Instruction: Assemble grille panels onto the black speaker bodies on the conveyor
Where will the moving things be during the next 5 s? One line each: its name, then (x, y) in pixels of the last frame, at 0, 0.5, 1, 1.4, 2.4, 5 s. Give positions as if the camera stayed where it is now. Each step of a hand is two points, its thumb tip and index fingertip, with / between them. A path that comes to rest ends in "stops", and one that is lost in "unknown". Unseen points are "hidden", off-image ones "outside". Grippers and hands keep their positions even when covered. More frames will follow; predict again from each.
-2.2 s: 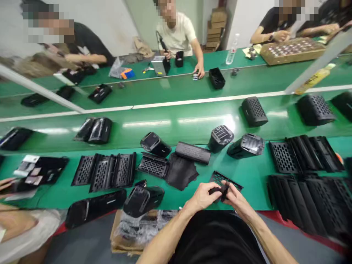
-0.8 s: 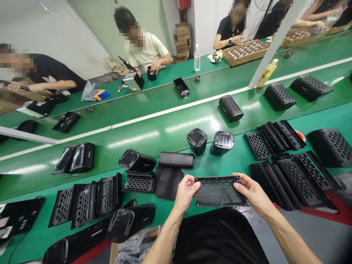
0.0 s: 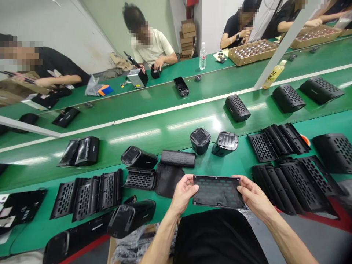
black speaker body: (225, 144) (225, 144) (225, 144) (225, 144) (225, 144) (242, 184)
black perforated grille panel: (218, 191) (217, 190) (216, 190) (214, 187) (201, 176) (195, 188)
black mesh cloth: (218, 192) (217, 191) (216, 190) (214, 188) (202, 178) (195, 189)
left hand: (198, 186)/(195, 179) (196, 185)/(196, 178) (196, 186)/(195, 178) (190, 185)/(193, 174) (204, 195)/(206, 182) (194, 187)/(190, 181)
right hand: (237, 185)/(233, 178) (236, 183)/(232, 178) (236, 181)/(231, 176) (235, 178)/(231, 174) (209, 195)/(203, 190) (248, 173)/(239, 178)

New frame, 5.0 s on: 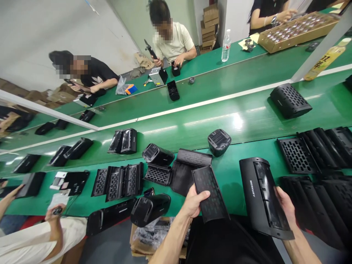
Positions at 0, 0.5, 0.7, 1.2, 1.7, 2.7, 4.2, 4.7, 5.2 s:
black speaker body: (265, 197) (291, 201) (276, 201) (238, 202) (220, 201) (219, 171) (264, 211) (239, 201) (240, 199)
black perforated grille panel: (210, 194) (206, 189) (208, 186) (222, 184) (233, 191) hidden hidden hidden hidden
black mesh cloth: (210, 194) (205, 189) (205, 188) (211, 193) hidden hidden hidden hidden hidden
left hand: (209, 192)/(204, 184) (190, 174)/(211, 179) (188, 175)/(211, 179) (194, 178)/(229, 173) (191, 185)/(227, 172) (191, 167)/(210, 150) (211, 186)/(236, 175) (202, 210)/(199, 166) (203, 199)/(202, 166)
right hand: (275, 185)/(262, 189) (282, 191)/(269, 189) unknown

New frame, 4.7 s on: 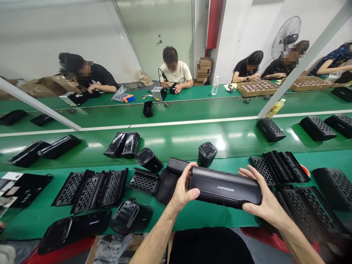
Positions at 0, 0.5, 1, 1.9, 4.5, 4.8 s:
black speaker body: (224, 188) (226, 189) (233, 191) (246, 130) stops
black perforated grille panel: (263, 170) (263, 170) (263, 170) hidden (217, 194) (217, 200)
left hand: (199, 192)/(196, 164) (199, 187)/(197, 166) (212, 193)/(206, 166) (196, 167)/(192, 169) (209, 194)/(210, 192) (207, 192)/(205, 185)
right hand: (240, 200)/(248, 167) (244, 204)/(247, 180) (251, 215)/(251, 190) (245, 139)/(246, 142) (226, 199)/(227, 204) (232, 198)/(234, 197)

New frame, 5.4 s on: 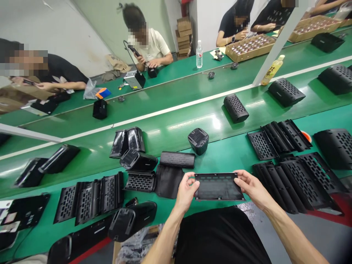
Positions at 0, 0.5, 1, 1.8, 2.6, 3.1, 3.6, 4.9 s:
black speaker body: (198, 141) (198, 141) (198, 141) (198, 141) (198, 141) (198, 141) (197, 140) (197, 195)
black perforated grille panel: (218, 186) (214, 192) (214, 192) (213, 192) (211, 190) (193, 182) (171, 184) (183, 196)
black mesh cloth: (218, 188) (214, 193) (214, 192) (213, 193) (211, 191) (193, 182) (171, 184) hidden
left hand: (199, 181)/(195, 176) (190, 185)/(188, 179) (191, 185)/(191, 179) (191, 186)/(190, 178) (176, 188)/(185, 174) (182, 196)/(187, 173) (157, 194)/(168, 179) (176, 201)/(194, 174)
right hand: (235, 177)/(233, 175) (232, 182)/(230, 178) (234, 183)/(232, 179) (232, 183)/(231, 178) (235, 181)/(232, 177) (220, 179)/(219, 174) (193, 147)/(205, 134) (196, 186)/(198, 152)

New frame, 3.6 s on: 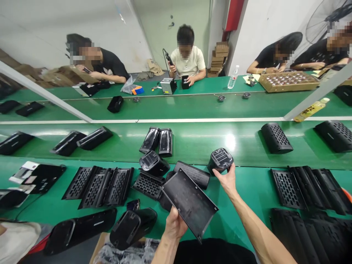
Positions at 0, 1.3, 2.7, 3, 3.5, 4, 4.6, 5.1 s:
black speaker body: (220, 161) (216, 248) (272, 242) (234, 223) (241, 218) (240, 207) (240, 195) (239, 134)
black perforated grille panel: (189, 203) (199, 234) hidden hidden hidden hidden hidden (241, 132)
left hand: (174, 210)/(185, 196) (204, 233)/(223, 205) (210, 214)/(222, 186) (215, 232)/(207, 180) (210, 214)/(204, 180) (211, 204)/(205, 177) (215, 189)/(209, 169) (211, 168)/(208, 164)
right hand: (215, 168)/(229, 157) (224, 220)/(230, 180) (246, 245)/(268, 193) (255, 232)/(248, 195) (264, 238)/(270, 198) (265, 222)/(267, 193) (258, 213)/(262, 189) (248, 137)/(243, 144)

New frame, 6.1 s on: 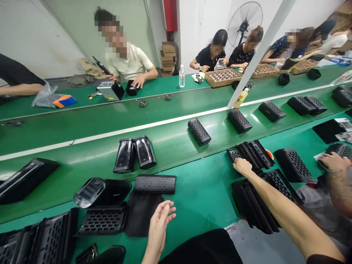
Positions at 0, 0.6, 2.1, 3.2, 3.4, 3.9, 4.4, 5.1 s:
black perforated grille panel: (235, 156) (201, 174) (189, 208) (195, 219) (194, 222) (193, 223) (192, 221) (191, 219)
black mesh cloth: hidden (142, 219) (187, 226) (195, 222) (193, 225) (193, 225) (192, 223) (190, 221)
left hand: (170, 204)/(172, 203) (164, 218)/(167, 217) (175, 215)/(181, 221) (177, 216)/(174, 211) (173, 218)/(172, 213) (170, 219)/(171, 212) (168, 219)/(170, 209) (165, 221)/(168, 206)
right hand: (233, 165)/(235, 163) (208, 181)/(207, 181) (196, 215)/(199, 208) (206, 206)/(207, 202) (208, 210)/(207, 203) (208, 208)/(207, 203) (207, 207)/(206, 201) (208, 209)/(205, 199)

